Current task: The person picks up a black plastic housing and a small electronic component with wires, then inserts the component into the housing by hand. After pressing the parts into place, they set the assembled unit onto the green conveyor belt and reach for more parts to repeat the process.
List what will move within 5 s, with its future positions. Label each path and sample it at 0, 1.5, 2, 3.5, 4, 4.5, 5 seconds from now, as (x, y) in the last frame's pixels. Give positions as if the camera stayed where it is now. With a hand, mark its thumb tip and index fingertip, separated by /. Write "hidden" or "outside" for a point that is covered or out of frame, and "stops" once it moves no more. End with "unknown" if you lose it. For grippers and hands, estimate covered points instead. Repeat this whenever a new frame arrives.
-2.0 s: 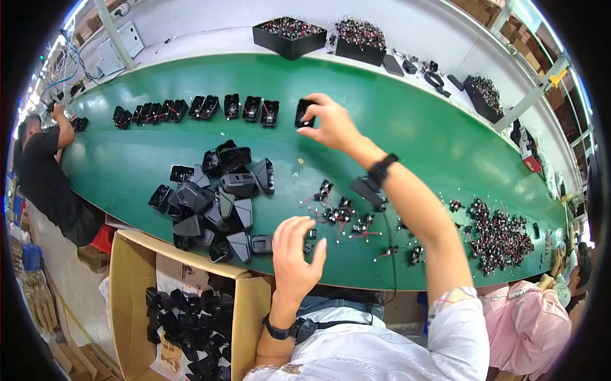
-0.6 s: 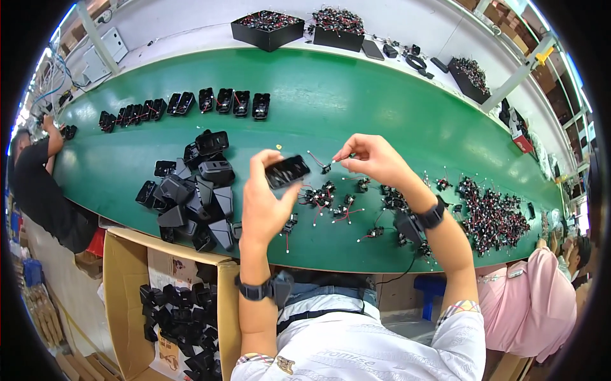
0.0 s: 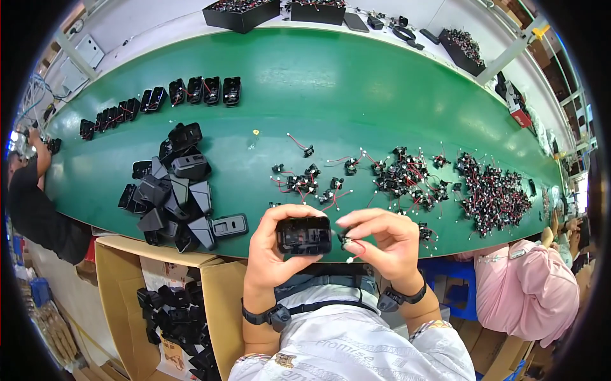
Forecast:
black plastic housing: (304, 235) (345, 239) (348, 244) (222, 92) (205, 99) stops
black plastic housing: (229, 226) (229, 226) (229, 226) hidden (249, 219) (248, 222) (252, 224)
small wired electronic component: (345, 239) (336, 260) (335, 261) hidden hidden hidden hidden
left hand: (323, 263)/(306, 216) (345, 266)/(331, 223) (347, 272)/(337, 230) (263, 227)/(251, 206) (267, 221)/(249, 204) (208, 218)/(241, 196) (216, 220)/(238, 194)
right hand: (346, 248)/(352, 237) (353, 269)/(347, 260) (344, 269)/(343, 261) (234, 109)/(244, 90) (323, 171)/(317, 166) (296, 162)/(285, 162) (282, 163)/(271, 157)

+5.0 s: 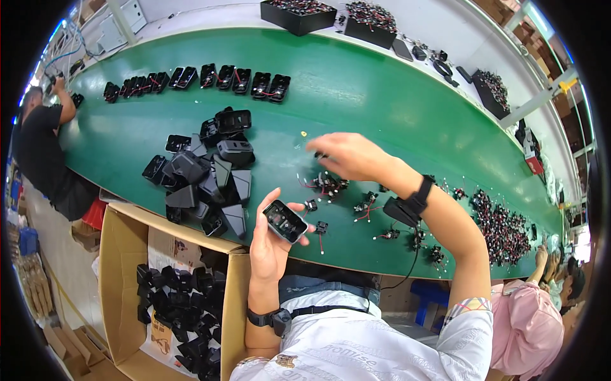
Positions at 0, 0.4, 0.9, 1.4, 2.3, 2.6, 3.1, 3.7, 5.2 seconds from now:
black plastic housing: (284, 221) (313, 222) (335, 238) (340, 241) (334, 245) (337, 248) (322, 241) (321, 247) (272, 86)
small wired electronic component: (320, 154) (350, 217) (344, 249) (342, 240) (333, 262) (331, 264) (322, 260) (324, 267) hidden
left hand: (255, 211)/(277, 189) (288, 221)/(303, 190) (311, 243)/(325, 207) (333, 294)/(325, 203) (298, 218)/(331, 232) (301, 224)/(331, 231) (288, 229)/(327, 229) (284, 252)/(324, 236) (241, 115)/(228, 100)
right hand: (324, 169)/(315, 160) (355, 220)/(359, 216) (352, 251)/(353, 250) (350, 241)/(355, 237) (343, 266)/(346, 269) (340, 263)/(348, 269) (332, 265)/(340, 266) (327, 270)/(324, 228) (272, 92)/(276, 74)

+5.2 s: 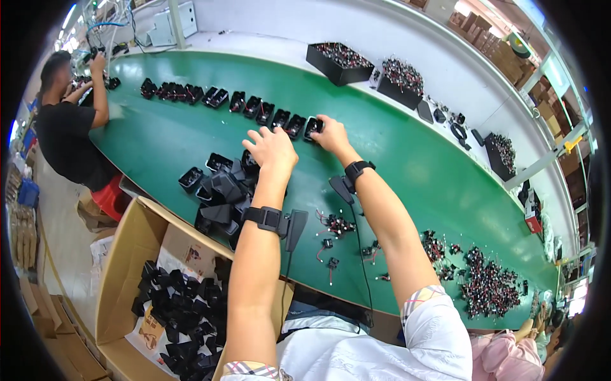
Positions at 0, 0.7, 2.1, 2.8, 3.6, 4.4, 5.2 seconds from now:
black plastic housing: (313, 130) (327, 137) stops
black plastic housing: hidden (280, 160) (373, 293) (366, 291) (376, 288) (377, 290) (370, 298)
left hand: (284, 150)/(274, 134) (277, 158)/(279, 145) (374, 275)/(388, 282) (365, 270)/(384, 287) (373, 282)/(380, 267) (374, 294)/(375, 266) (366, 317)/(373, 286)
right hand: (311, 135)/(317, 118) (369, 216)/(360, 206) (387, 300)/(392, 291) (379, 301)/(387, 295) (379, 293)/(388, 289) (381, 291)/(390, 287) (383, 309)/(387, 301)

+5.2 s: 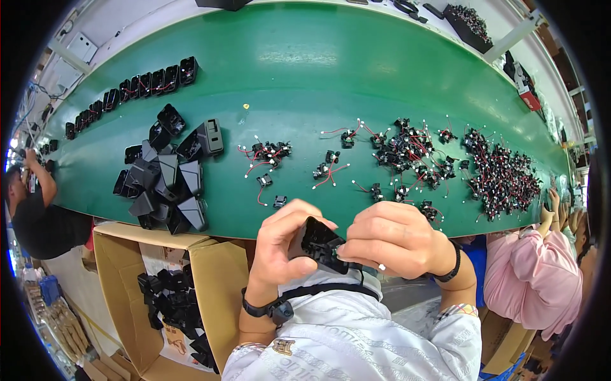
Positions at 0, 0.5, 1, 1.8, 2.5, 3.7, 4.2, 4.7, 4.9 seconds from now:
black plastic housing: (323, 245) (318, 241) (315, 230) (309, 234) (312, 236) (314, 211) (287, 181) (315, 55) (299, 51)
small wired electronic component: (338, 251) (320, 253) (320, 247) (316, 248) (309, 244) hidden hidden hidden hidden
left hand: (318, 277)/(329, 222) (291, 233)/(324, 204) (283, 231)/(316, 197) (284, 220)/(315, 201) (279, 216)/(318, 208) (289, 193)/(300, 176) (309, 203)/(290, 174) (239, 141)/(219, 117) (234, 148)/(219, 117)
right hand: (347, 255)/(346, 245) (327, 255)/(329, 249) (327, 246)/(333, 244) (319, 248)/(322, 246) (323, 263)/(315, 245) (327, 247)/(328, 226) (333, 203)/(326, 187) (325, 77)/(324, 64) (331, 76)/(328, 58)

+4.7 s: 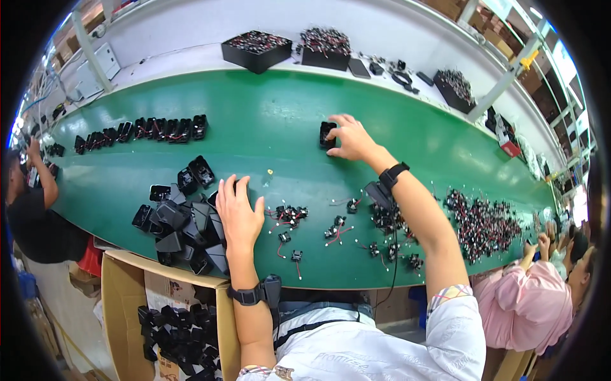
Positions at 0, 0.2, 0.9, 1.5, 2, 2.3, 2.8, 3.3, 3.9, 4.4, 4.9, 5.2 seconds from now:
black plastic housing: (218, 198) (238, 197) (309, 244) (315, 246) (335, 238) (338, 232) (333, 220) (359, 259) (344, 255) (362, 262) (383, 274) (386, 275)
small wired electronic component: (352, 205) (352, 205) (352, 205) (355, 216) (355, 217) (356, 219) (372, 208) (365, 236) (371, 246) (385, 252) (406, 269) (408, 269)
left hand: (259, 202)/(243, 179) (253, 207)/(243, 179) (299, 246)/(306, 217) (306, 248)/(312, 223) (338, 222)/(337, 208) (349, 219)/(343, 209) (349, 220)/(339, 207) (358, 242)/(369, 244) (361, 255)/(359, 250) (370, 259)/(373, 249) (390, 273)/(393, 267) (395, 276)/(395, 270)
right hand: (330, 151)/(330, 138) (339, 153)/(337, 138) (359, 215)/(357, 198) (358, 210)/(359, 202) (358, 207)/(356, 201) (358, 211)/(354, 204) (372, 208)/(372, 199) (370, 238)/(371, 235) (373, 246)/(377, 241) (388, 252)/(388, 249) (409, 265)/(407, 262) (411, 264)/(408, 262)

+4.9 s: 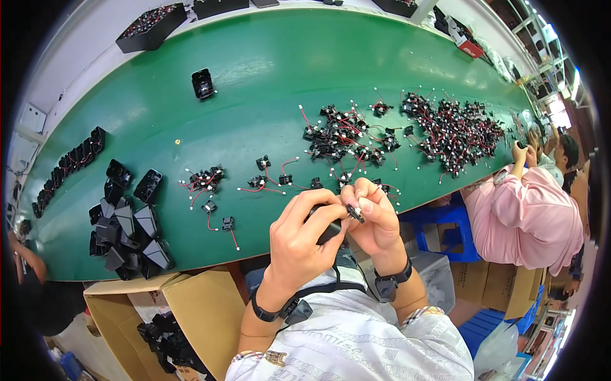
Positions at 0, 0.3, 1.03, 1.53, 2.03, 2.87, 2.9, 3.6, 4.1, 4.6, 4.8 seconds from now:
black plastic housing: (325, 225) (329, 226) (316, 228) (302, 228) (306, 227) (296, 219) (296, 218) (293, 219) (282, 223) (267, 228) (274, 231)
small wired electronic component: (354, 212) (359, 212) (323, 227) (330, 235) (320, 228) (315, 230) (315, 229) (307, 221) (290, 235) (272, 243) (277, 244)
left hand: (341, 218)/(340, 211) (348, 221)/(345, 214) (303, 214)/(318, 200) (276, 207)/(302, 194) (290, 220)/(307, 197) (274, 218)/(288, 185) (274, 217)/(289, 185) (271, 217)/(282, 185) (265, 227)/(276, 191) (238, 224)/(260, 202) (244, 223)/(268, 203)
right hand: (364, 203)/(361, 199) (367, 201)/(363, 198) (329, 229)/(331, 223) (331, 236)/(337, 228) (326, 230)/(325, 223) (322, 232)/(324, 228) (322, 232)/(324, 228) (317, 226)/(314, 217) (292, 239)/(294, 232) (274, 243)/(278, 238) (283, 245)/(282, 241)

